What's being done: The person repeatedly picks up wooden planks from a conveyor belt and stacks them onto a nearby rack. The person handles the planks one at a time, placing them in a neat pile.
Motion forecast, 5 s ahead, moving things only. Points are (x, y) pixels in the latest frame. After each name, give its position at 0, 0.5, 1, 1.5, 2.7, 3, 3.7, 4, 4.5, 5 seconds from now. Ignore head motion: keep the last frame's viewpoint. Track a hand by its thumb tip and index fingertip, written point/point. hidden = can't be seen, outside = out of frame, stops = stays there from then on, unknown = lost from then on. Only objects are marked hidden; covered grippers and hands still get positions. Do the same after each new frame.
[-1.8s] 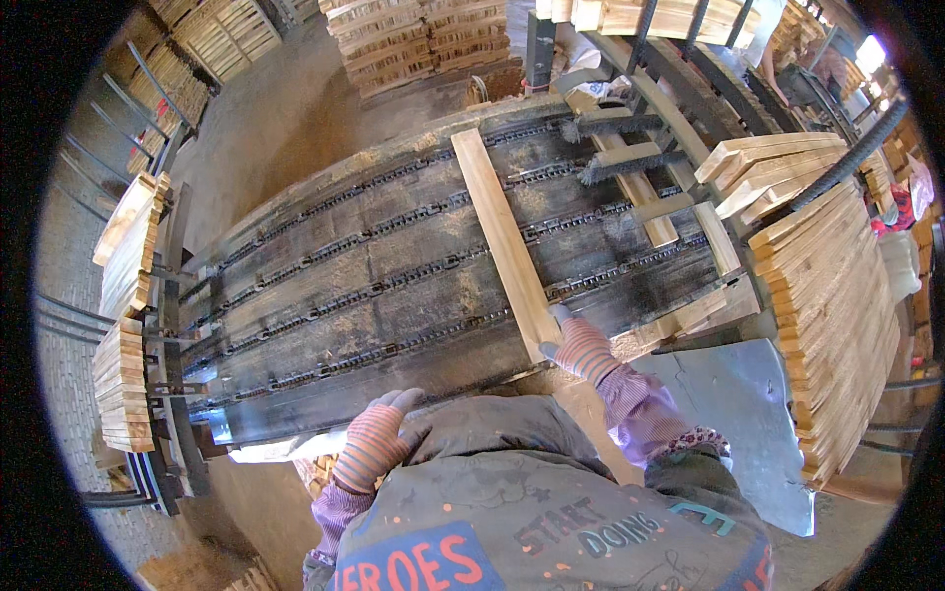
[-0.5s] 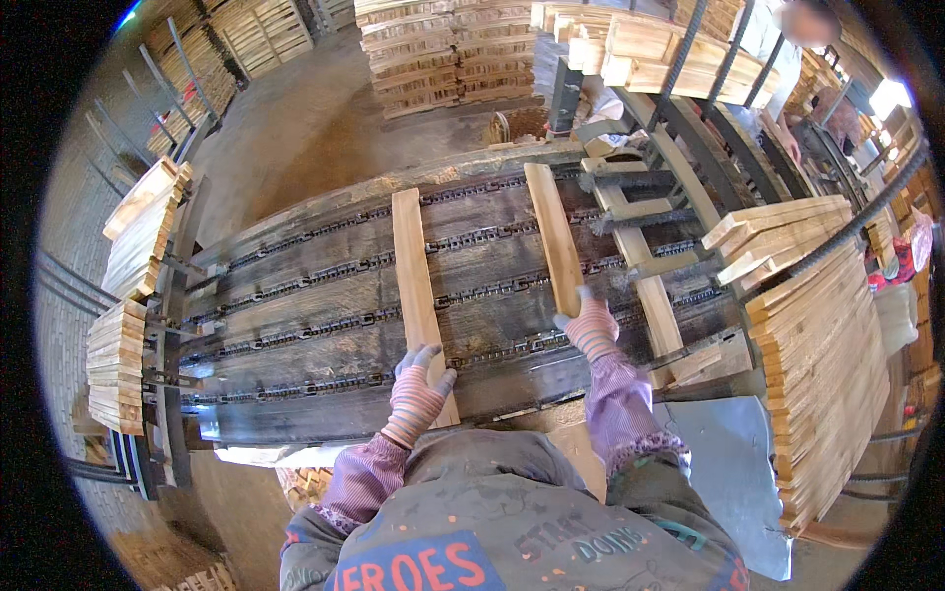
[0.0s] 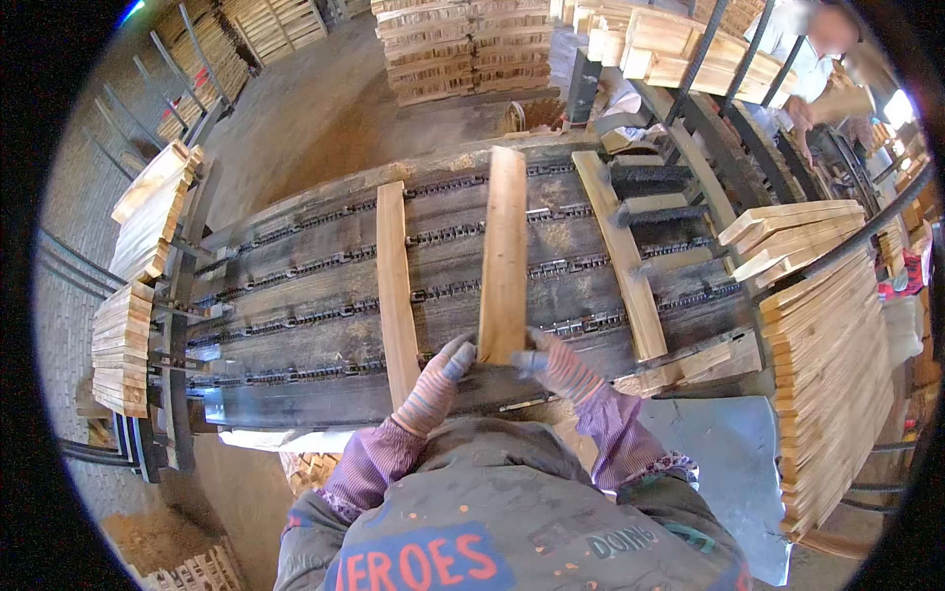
wooden plank: (503, 254) (483, 283) (527, 271) (555, 263) (641, 236) (640, 242) (677, 230) (681, 243) (703, 262) (212, 505)
wooden plank: (623, 251) (600, 247) (600, 245) (589, 239) (689, 224) (677, 226) (722, 216) (724, 231) (747, 261) (219, 527)
wooden plank: hidden hidden (712, 221) (712, 221) (700, 218) (664, 245) (719, 226) (719, 236) (746, 259) (230, 554)
wooden plank: hidden hidden hidden (778, 233) (778, 233) (778, 233) (770, 217) (779, 218) (813, 260) (242, 581)
left hand: (466, 347)/(478, 337) (482, 352)/(489, 333) (519, 342)/(519, 317) (562, 339)/(537, 312) (641, 326)/(611, 290) (649, 323)/(610, 283) (690, 311)/(639, 271) (710, 322)/(659, 284) (731, 352)/(672, 311) (583, 566)/(549, 535)
right hand: (510, 354)/(501, 332) (593, 347)/(618, 307) (602, 332)/(584, 313) (568, 356)/(560, 325) (687, 278)/(670, 270) (642, 341)/(630, 314) (717, 297)/(699, 278) (684, 309)/(661, 295) (712, 301)/(663, 302) (423, 535)/(321, 385)

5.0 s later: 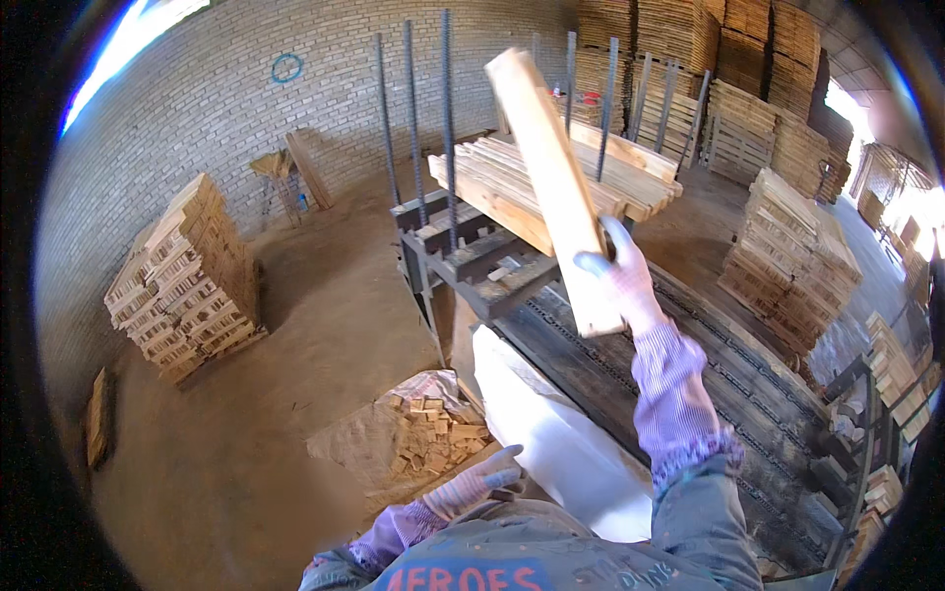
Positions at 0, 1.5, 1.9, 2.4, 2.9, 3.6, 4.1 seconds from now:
wooden plank: (609, 287) (609, 287) (609, 287) (492, 219) (446, 155) (481, 244) (480, 238)
wooden plank: (558, 192) (464, 183) hidden hidden hidden hidden hidden
left hand: (516, 470)/(523, 450) (404, 293)/(409, 294) (420, 232)/(422, 233) (455, 241)/(458, 227) (390, 183)/(411, 188) (395, 167)/(415, 179) (407, 177)/(413, 171)
right hand: (578, 260)/(601, 218) (567, 189)/(586, 174) (446, 154)/(503, 137) (447, 141)/(464, 119) (443, 144)/(457, 121) (436, 212)/(455, 209) (455, 218)/(473, 211)

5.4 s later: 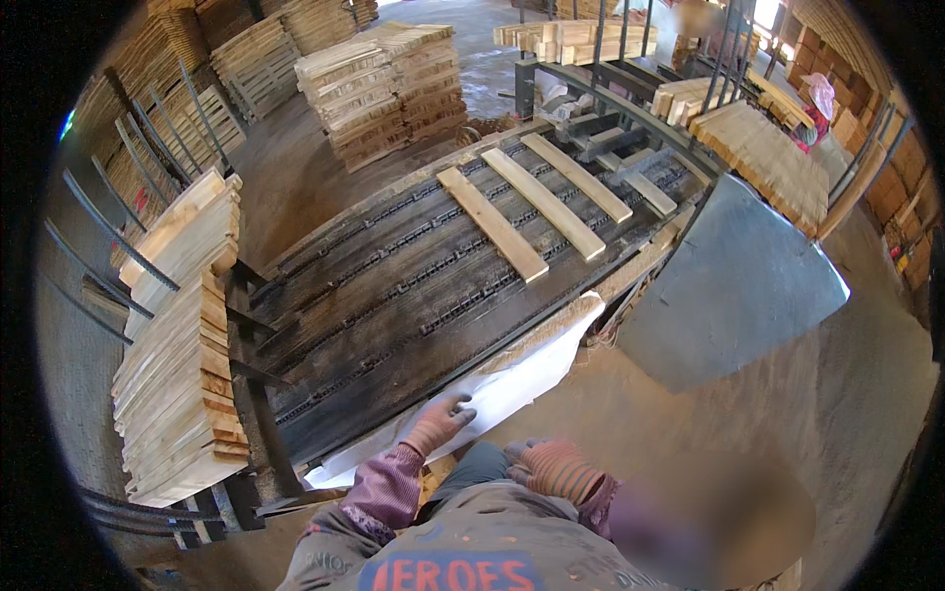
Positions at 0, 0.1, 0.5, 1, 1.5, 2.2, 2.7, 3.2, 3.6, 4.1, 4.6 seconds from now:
wooden plank: (492, 223) (492, 223) (492, 223) (488, 204) (523, 183) (511, 194) (525, 163) (582, 157) (589, 137) (596, 149) (598, 139)
wooden plank: (542, 202) (542, 202) (542, 202) (542, 202) (542, 202) (506, 210) (516, 174) (568, 174) (575, 158) (582, 167) (584, 158)
wooden plank: (577, 176) (577, 176) (577, 176) (577, 176) (565, 169) (590, 159) (601, 142) (582, 157) (592, 139) stops
wooden plank: (638, 183) (638, 183) (638, 183) (638, 183) (638, 183) (609, 141) (624, 109) (609, 130) (610, 129) (628, 122) (621, 114)
wooden plank: hidden hidden hidden (663, 109) (663, 109) (663, 109) (663, 109) (663, 109) (622, 143) (638, 107) (630, 104)
left hand: (473, 415)/(466, 401) (498, 387)/(489, 373) (544, 288)/(515, 267) (540, 275)/(506, 242) (554, 244)/(542, 233) (561, 270)/(521, 247) (563, 214)/(525, 210) (628, 211)/(583, 207) (631, 196)/(588, 195) (643, 199)/(602, 192) (633, 207)/(595, 208)
right hand: (515, 475)/(523, 458) (528, 459)/(535, 441) (603, 365)/(605, 349) (629, 271)/(622, 260) (582, 219)/(582, 194) (623, 230)/(618, 200) (630, 184)/(604, 186) (612, 202)/(592, 210) (645, 210)/(647, 185) (621, 193)/(605, 198) (609, 188)/(595, 182)

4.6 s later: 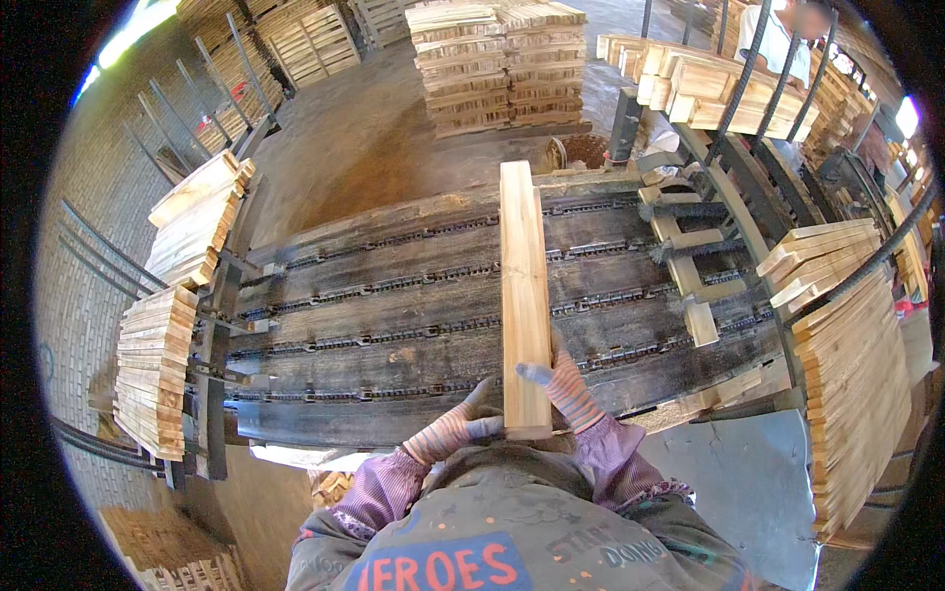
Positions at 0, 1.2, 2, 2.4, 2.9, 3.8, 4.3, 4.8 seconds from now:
wooden plank: (521, 298) (414, 324) (279, 439) (263, 444) (219, 396) (294, 416) (288, 356) (280, 360)
wooden plank: (524, 298) (450, 317) (108, 345) (129, 315) (141, 309) stops
wooden plank: (524, 298) (433, 323) (99, 360) (122, 323) hidden hidden hidden hidden
wooden plank: (526, 298) (453, 321) (104, 349) (122, 319) hidden hidden hidden hidden
wooden plank: (529, 298) (423, 334) (80, 388) (99, 346) hidden hidden hidden hidden
wooden plank: (681, 266) (681, 266) (681, 266) (681, 266) (681, 266) (681, 266) (422, 305) (396, 327)
left hand: (504, 424)/(496, 377) (444, 415)/(440, 395) (346, 447)/(349, 431) (328, 459)/(336, 441) (291, 443)/(303, 428) (305, 429)/(309, 386) (346, 440)/(315, 422) (338, 446)/(304, 413)
right hand: (516, 367)/(531, 334) (439, 398)/(466, 336) (141, 401)/(108, 347) (139, 317)/(135, 283) (149, 293)/(153, 241) (449, 411)/(398, 358) (378, 394)/(394, 348) (355, 423)/(353, 382)

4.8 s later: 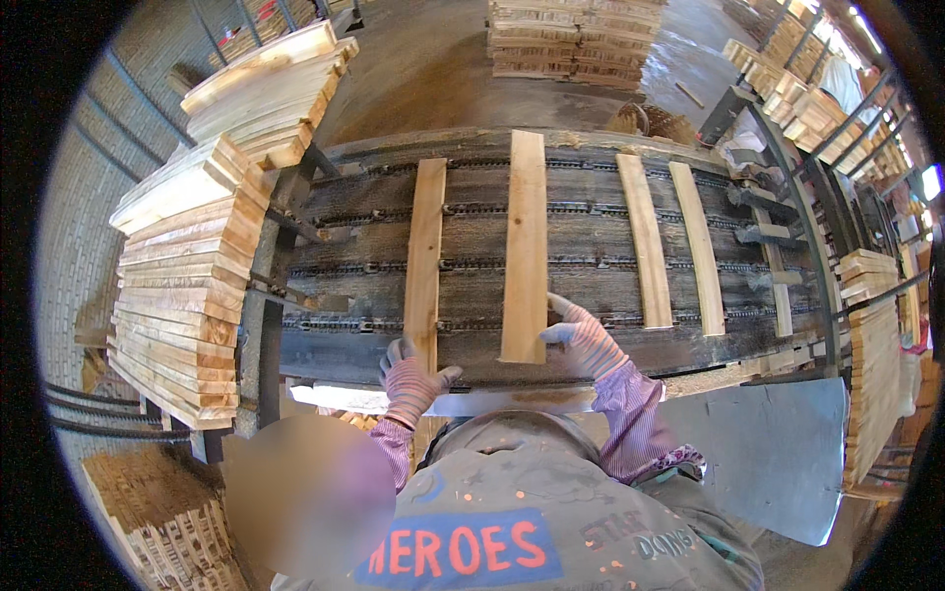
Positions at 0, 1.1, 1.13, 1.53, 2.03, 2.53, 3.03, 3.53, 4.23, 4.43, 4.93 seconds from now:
wooden plank: (524, 247) (555, 251) (553, 253) (580, 243) (589, 253) (624, 254) (614, 272) (477, 261) (160, 354) (182, 367) (220, 349)
wooden plank: (645, 239) (645, 239) (645, 239) (639, 242) (645, 248) (679, 254) (676, 270) (507, 333) (134, 438) (154, 434) hidden
wooden plank: (698, 247) (698, 247) (698, 247) (698, 247) (698, 247) (708, 255) (710, 270) (624, 331) (450, 385) (348, 253) (76, 219)
left hand: (458, 371)/(411, 332) (584, 326)/(567, 301) (583, 326)/(566, 303) (613, 314)/(592, 281) (643, 332)/(610, 282) (696, 334)/(661, 283) (690, 357)/(655, 316) (560, 480)/(468, 398) (197, 435)/(172, 435) (185, 417)/(180, 429) (176, 470)/(123, 438)
right hand: (543, 340)/(527, 296) (587, 314)/(587, 290) (588, 311)/(593, 286) (644, 290)/(631, 265) (671, 288)/(682, 261) (661, 285)/(657, 271) (673, 291)/(628, 299) (634, 368)/(616, 333) (524, 421)/(512, 348) (439, 370)/(446, 260) (161, 365)/(150, 223)

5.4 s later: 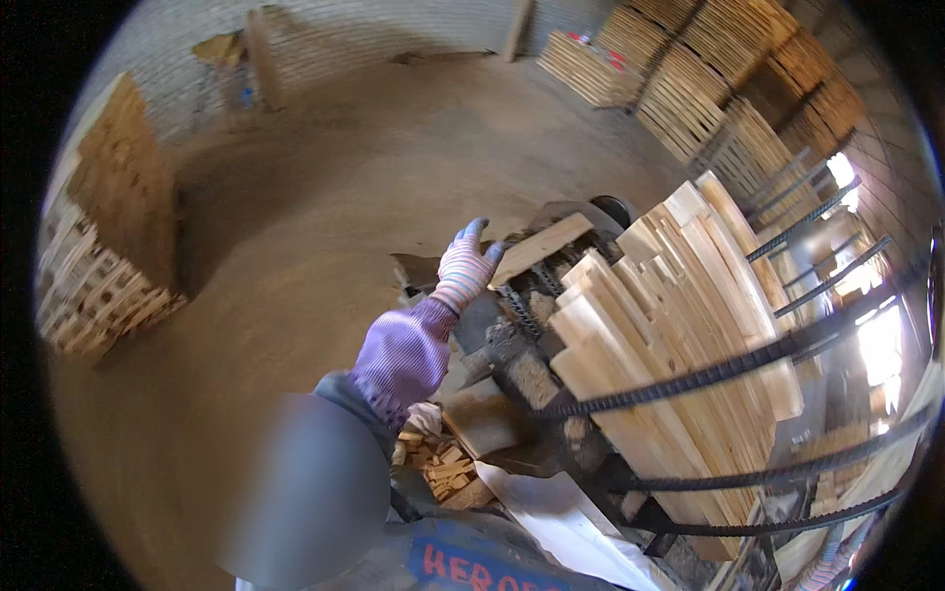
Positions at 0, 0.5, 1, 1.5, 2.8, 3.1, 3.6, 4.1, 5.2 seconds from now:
wooden plank: (542, 248) (504, 214) (407, 285) (759, 567) (700, 477) (695, 485) (712, 477) (708, 478) (735, 546)
wooden plank: (849, 502) (708, 399) (764, 515) outside (767, 257) (763, 268) stops
wooden plank: hidden hidden hidden (783, 517) (783, 517) (783, 517) (783, 517) (766, 523) (798, 576)
wooden plank: hidden hidden hidden (721, 541) (721, 541) (721, 541) (730, 539) (740, 512) (737, 548)
left hand: (497, 245)/(482, 221) (488, 252)/(474, 243) (423, 348)/(434, 289) outside (679, 531)/(672, 519) (678, 527)/(671, 517) (682, 527)/(678, 505) (656, 537)/(674, 499) (718, 589)/(711, 572)
right hand: (847, 515)/(874, 503) (714, 573)/(732, 547) (754, 583)/(785, 552) outside (791, 313)/(794, 293) (790, 314)/(795, 303) (712, 563)/(720, 556) (715, 545)/(726, 536) outside/(709, 569)

